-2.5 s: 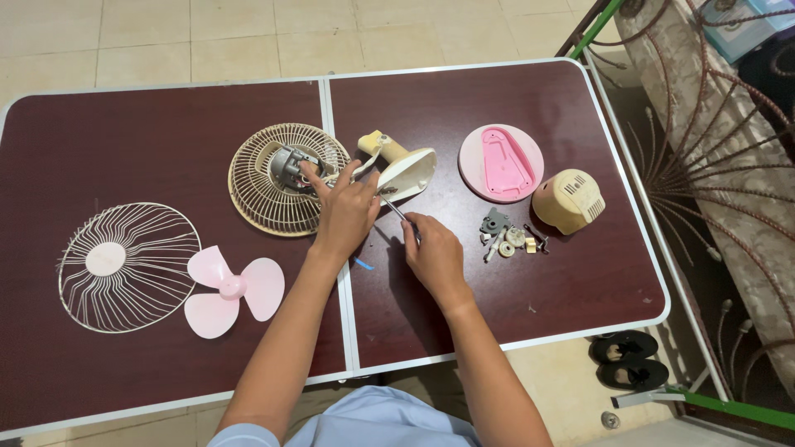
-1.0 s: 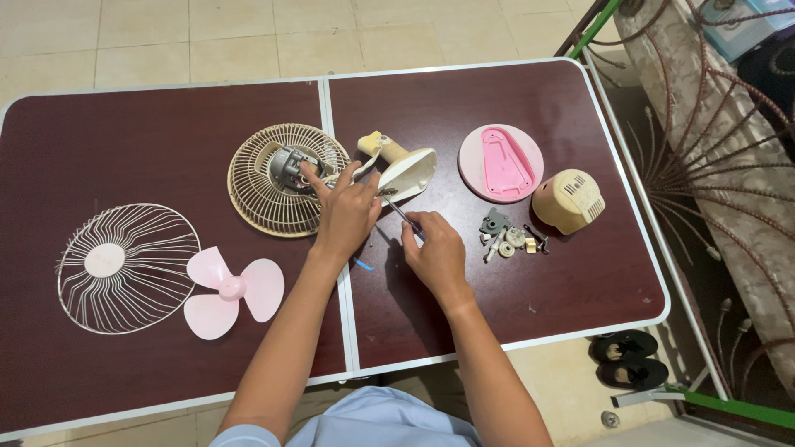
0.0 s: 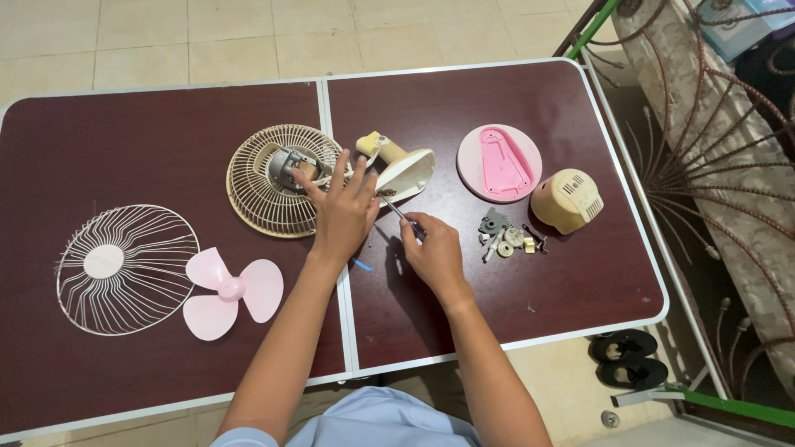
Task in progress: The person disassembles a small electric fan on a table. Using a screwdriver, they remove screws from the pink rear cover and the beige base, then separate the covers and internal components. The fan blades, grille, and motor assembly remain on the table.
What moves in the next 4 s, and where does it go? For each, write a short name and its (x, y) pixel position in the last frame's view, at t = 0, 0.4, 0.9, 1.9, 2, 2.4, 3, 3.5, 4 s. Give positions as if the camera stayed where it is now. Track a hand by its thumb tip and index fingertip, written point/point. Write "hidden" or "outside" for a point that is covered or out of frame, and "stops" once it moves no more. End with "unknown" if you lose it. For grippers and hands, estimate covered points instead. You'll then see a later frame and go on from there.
blue-handled screwdriver: (407, 220) (408, 220) (414, 223) (450, 225) (450, 225) (451, 231) (453, 240) stops
right hand: (404, 221)/(407, 216) (403, 222)/(405, 214) (408, 225)/(412, 215) (450, 233)/(457, 228) (449, 233)/(457, 228) (427, 219)/(436, 210) (384, 202)/(388, 189) stops

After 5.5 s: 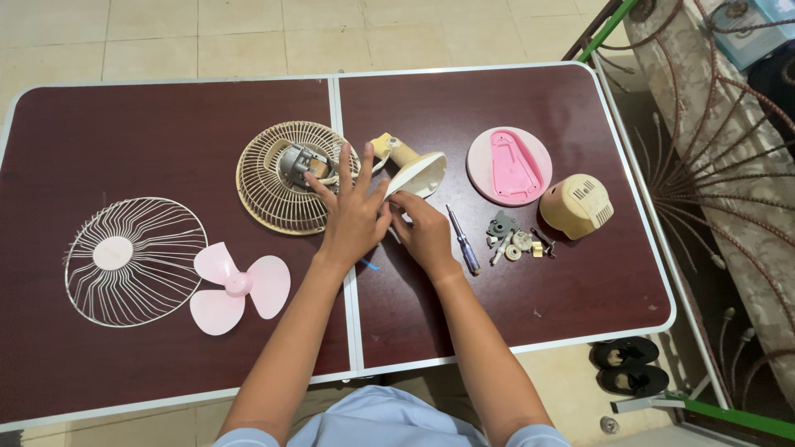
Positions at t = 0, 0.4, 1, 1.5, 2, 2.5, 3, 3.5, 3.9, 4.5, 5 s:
right hand: (389, 212)/(391, 196) (394, 207)/(396, 195) (392, 206)/(397, 195) (394, 205)/(399, 197) (393, 208)/(394, 197) (393, 204)/(397, 197) (388, 207)/(394, 201) (387, 207)/(393, 200) (390, 207)/(395, 193) (394, 208)/(398, 200) (421, 212)/(427, 207)

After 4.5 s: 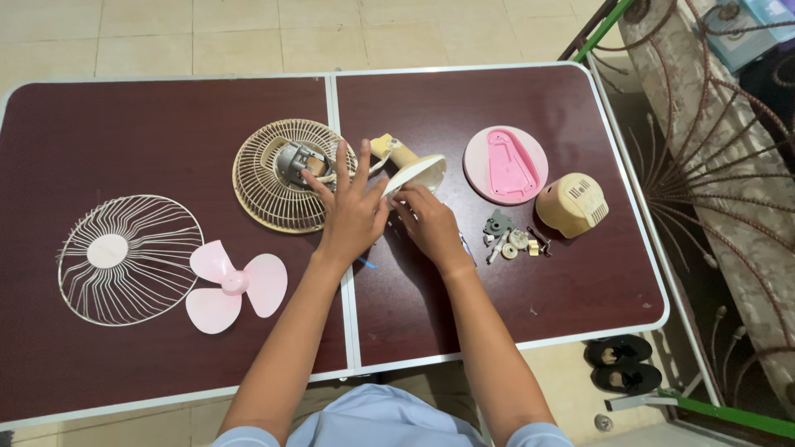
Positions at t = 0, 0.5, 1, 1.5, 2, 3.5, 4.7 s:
beige fan base with neck: (411, 169) (414, 172) (410, 171) (410, 173) (410, 173) (402, 186) (404, 219)
left hand: (384, 201)/(387, 184) (395, 204)/(401, 173) (451, 237)/(461, 201) (475, 270)/(486, 226) (473, 267)/(485, 225) (367, 206)/(377, 180) (364, 240)/(371, 224)
right hand: (394, 206)/(399, 197) (421, 209)/(428, 205) (475, 225)/(480, 221) (498, 240)/(504, 237) (504, 244)/(507, 243) (402, 216)/(438, 174) (408, 253)/(423, 238)

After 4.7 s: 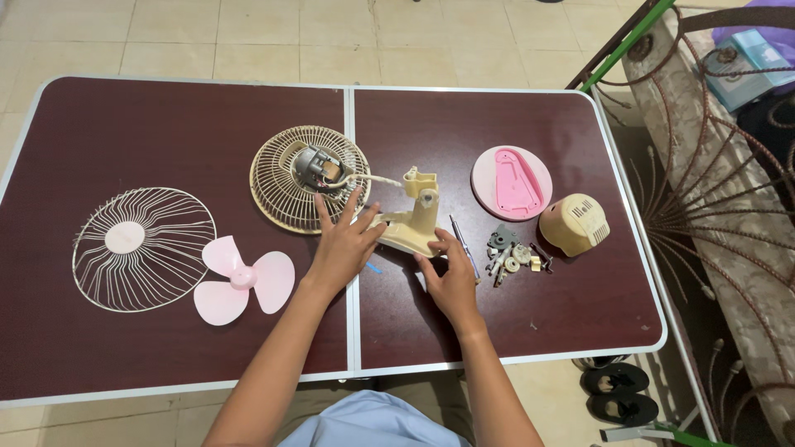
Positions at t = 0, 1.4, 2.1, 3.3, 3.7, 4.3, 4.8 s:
beige fan base with neck: (416, 223) (410, 231) (411, 234) (414, 245) (419, 237) (424, 223) (421, 229)
white-sleeved motor cable with pink wires: (376, 179) (356, 183) (339, 195) (337, 200) stops
left hand: (377, 241)/(385, 226) (383, 203)/(403, 197) (384, 216)/(411, 206) (404, 219)/(406, 201) (392, 225)/(406, 210) (386, 226)/(402, 212) (392, 230)/(399, 220)
right hand: (418, 256)/(433, 242) (414, 237)/(435, 211) (415, 237)/(436, 211) (425, 223)/(430, 210) (435, 221)/(419, 222) stops

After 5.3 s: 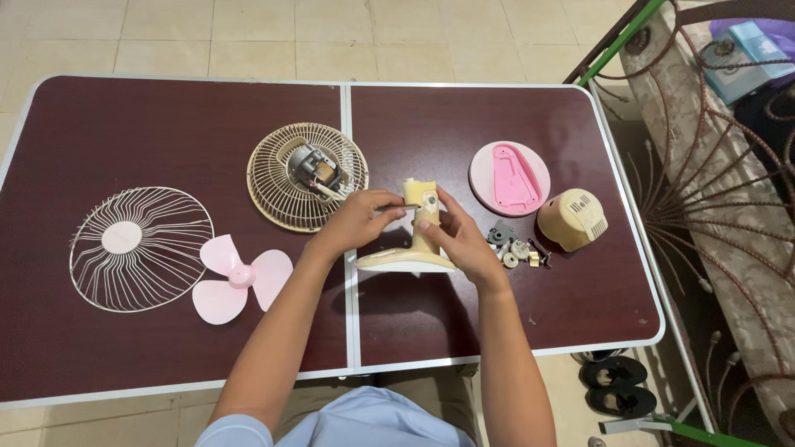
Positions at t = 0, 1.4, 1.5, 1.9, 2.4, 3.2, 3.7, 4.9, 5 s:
beige fan base with neck: (420, 238) (425, 244) (425, 244) (425, 241) (430, 229) (440, 227) (437, 229) (444, 236) (445, 237)
white-sleeved motor cable with pink wires: (335, 195) (339, 193) (340, 193) (341, 192) (357, 196) (397, 176) (372, 166) (389, 193) (389, 193)
left hand: (404, 214)/(405, 205) (403, 210)/(415, 177) (402, 210)/(416, 178) (406, 207)/(419, 170) (409, 206)/(414, 196) (386, 185)/(395, 170) (370, 174)/(371, 157) (387, 218)/(398, 195) (383, 223)/(394, 199)
right hand: (423, 224)/(435, 189) (421, 236)/(432, 187) (422, 238)/(432, 189) (422, 230)/(437, 183) (427, 217)/(454, 177) (441, 209)/(474, 176) (443, 213)/(475, 180) (446, 230)/(480, 191) (447, 234)/(475, 193)

